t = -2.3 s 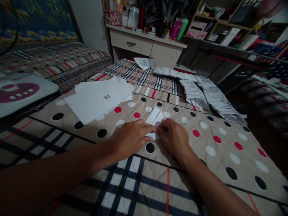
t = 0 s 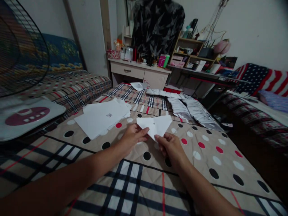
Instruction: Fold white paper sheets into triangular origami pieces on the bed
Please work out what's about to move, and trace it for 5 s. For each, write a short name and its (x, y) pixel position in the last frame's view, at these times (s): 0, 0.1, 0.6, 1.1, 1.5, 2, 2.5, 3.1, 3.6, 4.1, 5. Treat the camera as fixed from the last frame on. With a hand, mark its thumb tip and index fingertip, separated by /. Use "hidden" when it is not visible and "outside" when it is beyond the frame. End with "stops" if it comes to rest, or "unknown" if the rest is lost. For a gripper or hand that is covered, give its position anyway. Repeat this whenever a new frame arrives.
white folded origami paper: (154, 127) (155, 127) (156, 139) (154, 141) (154, 143) (153, 143) (152, 143) (152, 142) (153, 141) (154, 143) (151, 145)
left hand: (150, 128)/(147, 122) (153, 129)/(152, 128) (157, 141)/(153, 136) (154, 143)/(151, 125) (149, 141)/(147, 137) (148, 139)/(147, 138) (149, 139)/(147, 138) (143, 134)/(149, 132) (143, 147)/(154, 155) (147, 154)/(153, 160) (149, 155)/(151, 140)
right hand: (154, 135)/(158, 141) (152, 137)/(156, 143) (163, 140)/(168, 132) (160, 146)/(162, 138) (160, 147)/(161, 140) (160, 149)/(157, 140) (159, 147)/(152, 144) (159, 149)/(152, 145) (158, 150)/(152, 148) (159, 149)/(152, 146) (159, 149)/(160, 141)

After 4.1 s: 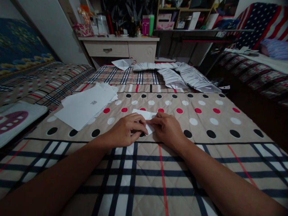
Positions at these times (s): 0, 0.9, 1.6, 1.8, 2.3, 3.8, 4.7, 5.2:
white folded origami paper: (147, 119) (145, 122) (153, 103) (150, 107) (147, 110) (143, 108) stops
left hand: (141, 131)/(148, 135) (144, 132)/(144, 117) (139, 114)/(139, 106) (141, 117)/(143, 111) (144, 115)/(142, 106) (141, 121)/(143, 122) (140, 117)/(137, 119) (140, 117)/(138, 119)
right hand: (153, 124)/(146, 123) (154, 124)/(154, 116) (157, 116)/(160, 119) (154, 120)/(154, 121) (155, 125)/(146, 124) (151, 120)/(148, 123) (152, 114)/(154, 116) (151, 113)/(154, 116)

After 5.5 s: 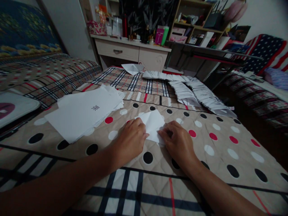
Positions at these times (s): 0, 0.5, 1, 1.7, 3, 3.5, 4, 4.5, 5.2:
white folded origami paper: (152, 125) (152, 125) (155, 127) (155, 127) (161, 152) (165, 153) (163, 155) (162, 156) (166, 156)
left hand: (147, 133)/(144, 136) (144, 134)/(157, 133) (144, 134)/(157, 133) (145, 133)/(146, 121) (160, 139)/(159, 137) (158, 147)/(163, 143) (160, 149)/(164, 146) (157, 151)/(163, 152) (154, 152)/(164, 157)
right hand: (161, 131)/(163, 135) (161, 131)/(164, 135) (173, 148)/(165, 141) (165, 132)/(167, 127) (175, 140)/(180, 147) (175, 142)/(176, 143) (177, 150)/(166, 145) (177, 154)/(164, 145) (172, 149)/(172, 141)

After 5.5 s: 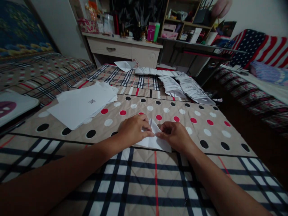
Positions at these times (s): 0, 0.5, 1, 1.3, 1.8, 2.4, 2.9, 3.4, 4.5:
white folded origami paper: (153, 137) (149, 135) (154, 145) (147, 125) (153, 115) (155, 119) (151, 128) (152, 130) (151, 130)
left hand: (153, 134)/(150, 132) (154, 130)/(148, 127) (158, 138)/(153, 134) (155, 119)/(150, 115) (150, 106)/(146, 106) (157, 127)/(153, 119) (146, 118)/(144, 121) (148, 132)/(148, 126) (151, 128)/(152, 119)
right hand: (157, 134)/(161, 134) (155, 129)/(161, 131) (156, 119)/(160, 129) (159, 119)/(157, 124) (152, 124)/(155, 116) (161, 124)/(162, 116) (159, 128)/(158, 118) (153, 137)/(154, 135) (156, 128)/(158, 119)

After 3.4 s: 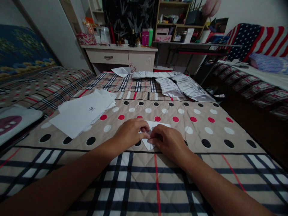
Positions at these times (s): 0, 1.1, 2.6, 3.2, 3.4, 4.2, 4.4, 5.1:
white folded origami paper: (151, 133) (151, 133) (150, 134) (150, 133) (150, 134) (151, 129) (149, 121) (150, 120)
left hand: (147, 135)/(147, 129) (150, 130)/(150, 121) (146, 127)/(147, 124) (139, 126)/(144, 131) (139, 131)/(143, 134) (145, 128)/(142, 115) (145, 118)/(140, 112) (143, 113)/(140, 112)
right hand: (152, 140)/(153, 137) (155, 131)/(157, 121) (159, 129)/(158, 126) (163, 130)/(157, 133) (165, 134)/(158, 135) (162, 130)/(163, 117) (162, 125)/(164, 117) (168, 122)/(166, 118)

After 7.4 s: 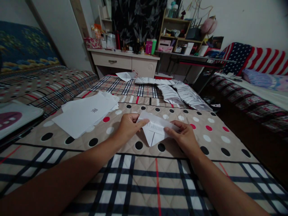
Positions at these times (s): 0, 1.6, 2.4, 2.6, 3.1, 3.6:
white folded origami paper: (154, 128) (149, 125) stops
left hand: (149, 120)/(146, 123) (135, 123)/(140, 127) (142, 123)/(143, 127) (141, 120)/(140, 124) (139, 118)/(135, 122) (139, 119)/(134, 122)
right hand: (164, 128)/(165, 129) (164, 131)/(160, 131) (157, 127)/(156, 131) (158, 126)/(157, 127) (160, 127)/(161, 129) (159, 127)/(162, 129)

